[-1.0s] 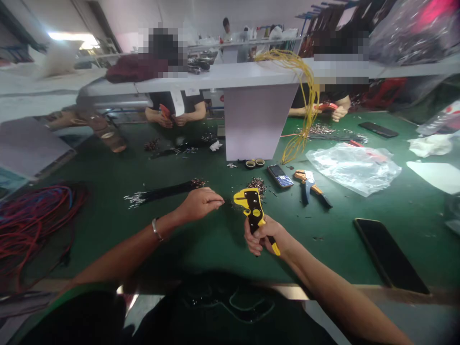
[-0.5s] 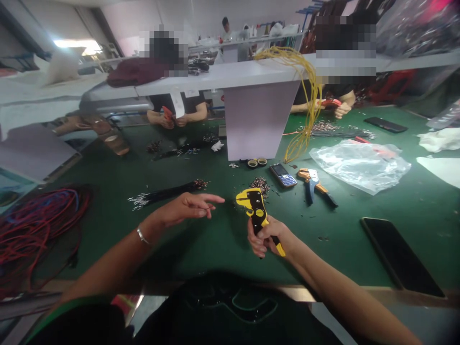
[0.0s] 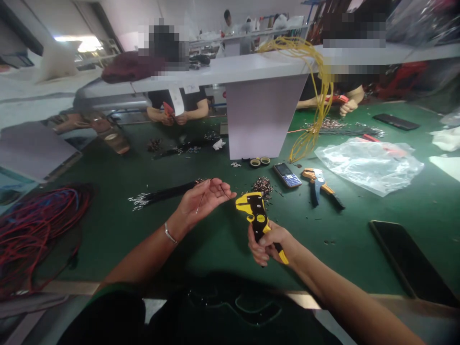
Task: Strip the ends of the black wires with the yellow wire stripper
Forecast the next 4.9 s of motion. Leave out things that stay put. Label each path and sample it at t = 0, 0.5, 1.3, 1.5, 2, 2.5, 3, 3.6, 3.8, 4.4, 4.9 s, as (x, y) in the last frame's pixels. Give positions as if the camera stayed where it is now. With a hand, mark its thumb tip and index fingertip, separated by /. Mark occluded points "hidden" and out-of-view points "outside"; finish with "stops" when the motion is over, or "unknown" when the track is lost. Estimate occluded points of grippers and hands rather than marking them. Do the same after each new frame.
yellow and black wire stripper: (259, 219) (255, 221) (250, 224) (250, 225) (246, 228) (250, 224) stops
left hand: (212, 181)/(219, 183) (221, 182)/(225, 186) (224, 187)/(224, 193) (223, 186)/(223, 192) (224, 189)/(222, 194) (226, 189)/(224, 195) (222, 187)/(220, 193) (221, 187)/(219, 192) (221, 188)/(219, 193) (222, 188)/(219, 193) (218, 185)/(213, 189)
right hand: (263, 246)/(258, 242) (259, 246)/(252, 241) (254, 250)/(247, 242) (254, 251)/(246, 241) (252, 256)/(244, 245) (254, 253)/(247, 241) (253, 255)/(246, 244) (257, 255)/(247, 243) (257, 256)/(247, 243) (258, 256)/(247, 242) (258, 260)/(247, 246)

